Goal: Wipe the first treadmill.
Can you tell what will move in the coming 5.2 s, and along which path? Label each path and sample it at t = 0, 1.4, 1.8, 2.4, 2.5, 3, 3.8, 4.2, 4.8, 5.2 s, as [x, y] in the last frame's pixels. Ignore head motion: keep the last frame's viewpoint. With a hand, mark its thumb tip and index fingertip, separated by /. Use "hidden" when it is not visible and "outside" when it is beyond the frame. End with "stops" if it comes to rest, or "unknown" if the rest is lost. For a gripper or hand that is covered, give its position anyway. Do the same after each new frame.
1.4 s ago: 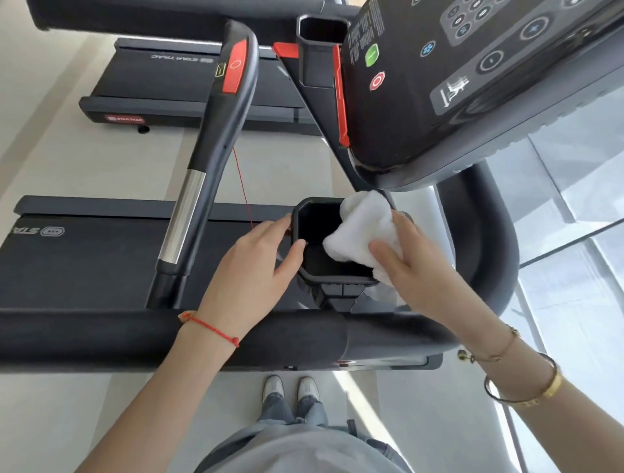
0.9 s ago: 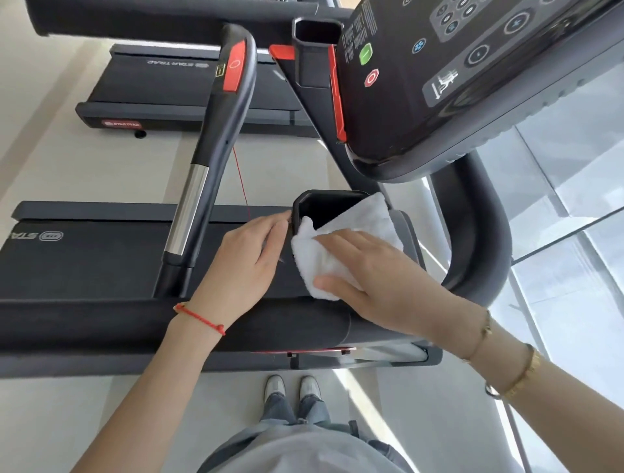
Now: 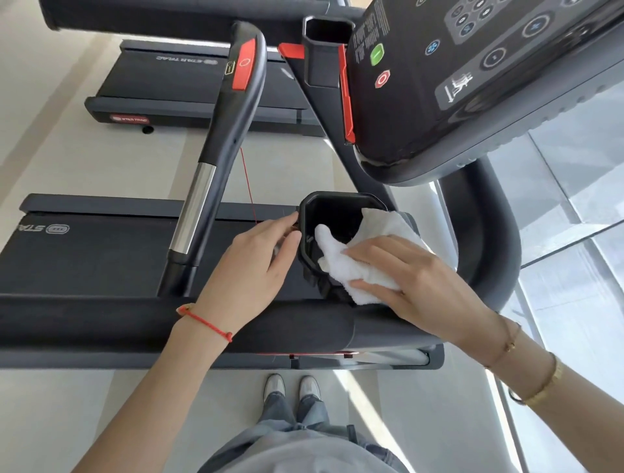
white cleaning cloth: [366, 254] [317, 195] [356, 202] [401, 217] [383, 220] [389, 234] [311, 193] [299, 197] [371, 215] [392, 235]
left hand: [296, 233]/[303, 208] [312, 233]/[301, 200] stops
right hand: [358, 278]/[351, 256] [326, 209]/[309, 172] [356, 234]/[364, 185] [404, 227]/[415, 209] [377, 231]/[398, 196] [373, 243]/[391, 242] [323, 205]/[310, 174] [316, 204]/[297, 175] [368, 236]/[385, 196] [376, 246]/[390, 246]

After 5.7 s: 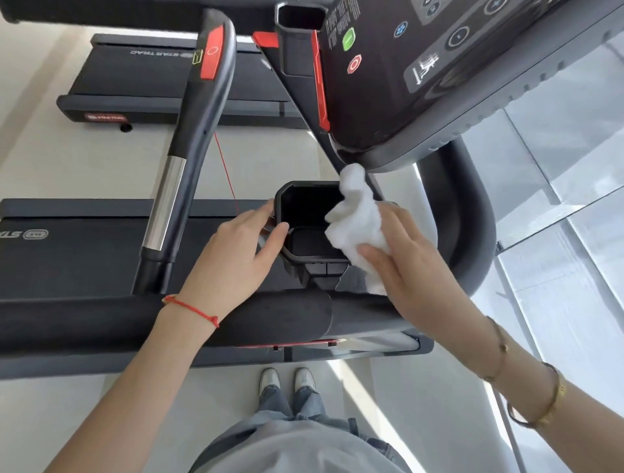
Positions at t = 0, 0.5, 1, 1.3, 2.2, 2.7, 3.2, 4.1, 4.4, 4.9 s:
white cleaning cloth: [359, 222] [334, 252] [336, 253] [330, 185] [316, 190] [355, 201] [345, 201] [295, 192] [304, 191] [329, 189]
left hand: [282, 222]/[286, 197] [268, 213]/[275, 223] [267, 212]/[284, 210] [280, 225]/[283, 197] [285, 228]/[280, 194] [284, 228]/[283, 194] [285, 228]/[286, 198] [284, 227]/[278, 197] [283, 225]/[277, 194] [285, 225]/[279, 192]
right hand: [361, 241]/[363, 210] [324, 276]/[323, 246] [323, 274]/[323, 250] [324, 197]/[330, 162] [326, 211]/[319, 167] [344, 203]/[364, 194] [344, 222]/[354, 182] [298, 199]/[283, 174] [312, 201]/[301, 173] [335, 211]/[335, 169]

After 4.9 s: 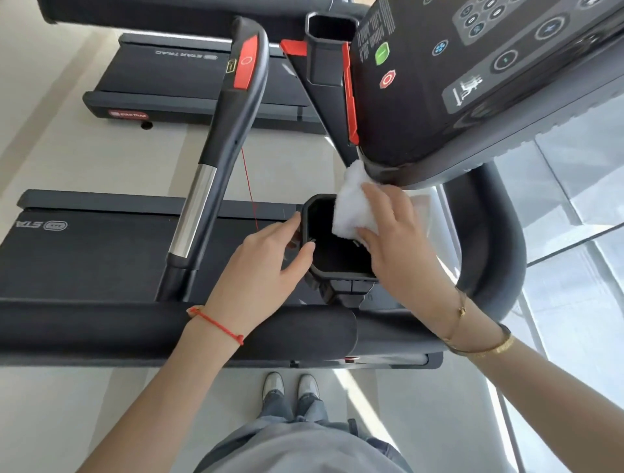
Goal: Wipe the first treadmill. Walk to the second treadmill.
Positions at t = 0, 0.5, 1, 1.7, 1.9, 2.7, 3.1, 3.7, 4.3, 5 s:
white cleaning cloth: [357, 205] [386, 237] [400, 252] [358, 273] [341, 269] [249, 319] [150, 324] outside outside outside
left hand: [313, 240]/[307, 205] [314, 242]/[312, 208] [309, 240]/[315, 210] [276, 265]/[286, 248] [276, 266]/[286, 247] [107, 317]/[126, 297] [8, 316]/[31, 299] outside outside outside
right hand: [362, 227]/[364, 185] [377, 245]/[394, 236] [397, 261]/[403, 230] [348, 292]/[347, 264] [323, 271]/[346, 271] [207, 338]/[223, 295] [100, 326]/[141, 290] outside outside outside

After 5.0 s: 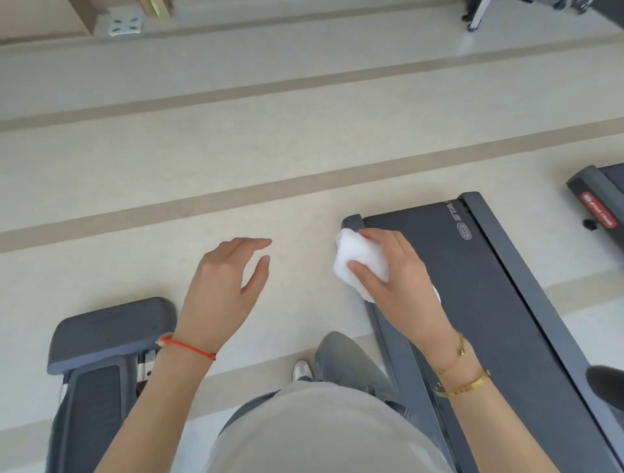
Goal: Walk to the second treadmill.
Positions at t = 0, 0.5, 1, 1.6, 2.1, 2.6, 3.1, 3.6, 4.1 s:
white cleaning cloth: [365, 263] [377, 119] [420, 48] [474, 10] [541, 23] outside outside outside outside
left hand: [261, 262]/[266, 245] [306, 111]/[310, 106] [373, 27]/[379, 25] outside outside outside outside outside outside
right hand: [354, 263]/[360, 235] [371, 115]/[378, 101] [414, 44]/[425, 37] [472, 5]/[486, 6] [543, 17]/[557, 22] outside outside outside outside

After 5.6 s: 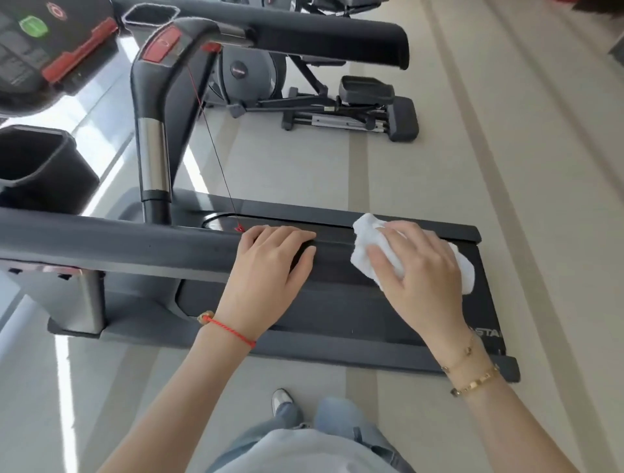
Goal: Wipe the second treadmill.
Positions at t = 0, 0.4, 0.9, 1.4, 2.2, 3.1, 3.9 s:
white cleaning cloth: [398, 254] [411, 256] [428, 249] [437, 247] [429, 253] [420, 257] [279, 241]
left hand: [307, 247]/[310, 239] [304, 246]/[309, 240] [375, 255]/[372, 245] [376, 256]/[375, 247] [376, 255]/[373, 247] [365, 257]/[365, 240] [166, 223]/[182, 225]
right hand: [379, 243]/[378, 236] [396, 240]/[395, 239] [425, 241]/[421, 236] [446, 239]/[429, 243] [423, 253]/[418, 241] [400, 267]/[398, 241] [255, 235]/[265, 223]

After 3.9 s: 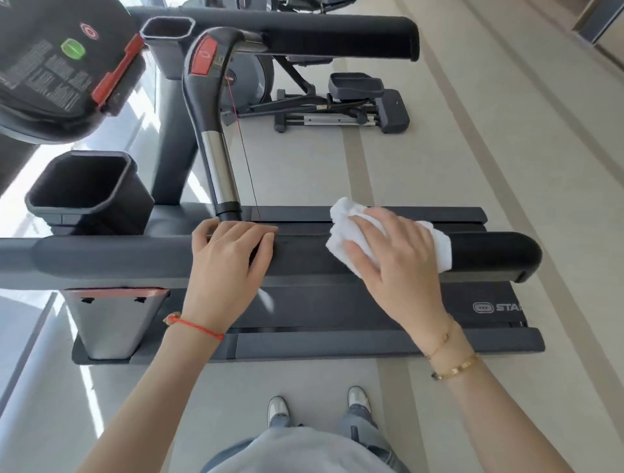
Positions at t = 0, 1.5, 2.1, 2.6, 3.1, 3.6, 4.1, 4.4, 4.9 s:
white cleaning cloth: [375, 239] [388, 235] [436, 240] [512, 223] [514, 227] [504, 238] [398, 237] [307, 237] [213, 240]
left hand: [263, 234]/[271, 235] [258, 236]/[269, 233] [324, 239]/[327, 230] [445, 237]/[436, 232] [455, 234]/[446, 233] [453, 237]/[443, 231] [333, 244]/[331, 231] [194, 245]/[201, 230] [107, 249]/[123, 234]
right hand: [354, 236]/[355, 223] [369, 220]/[372, 221] [421, 234]/[421, 222] [520, 219]/[508, 226] [523, 220]/[502, 224] [496, 241]/[479, 225] [381, 241]/[371, 222] [284, 246]/[284, 224] [196, 259]/[187, 227]

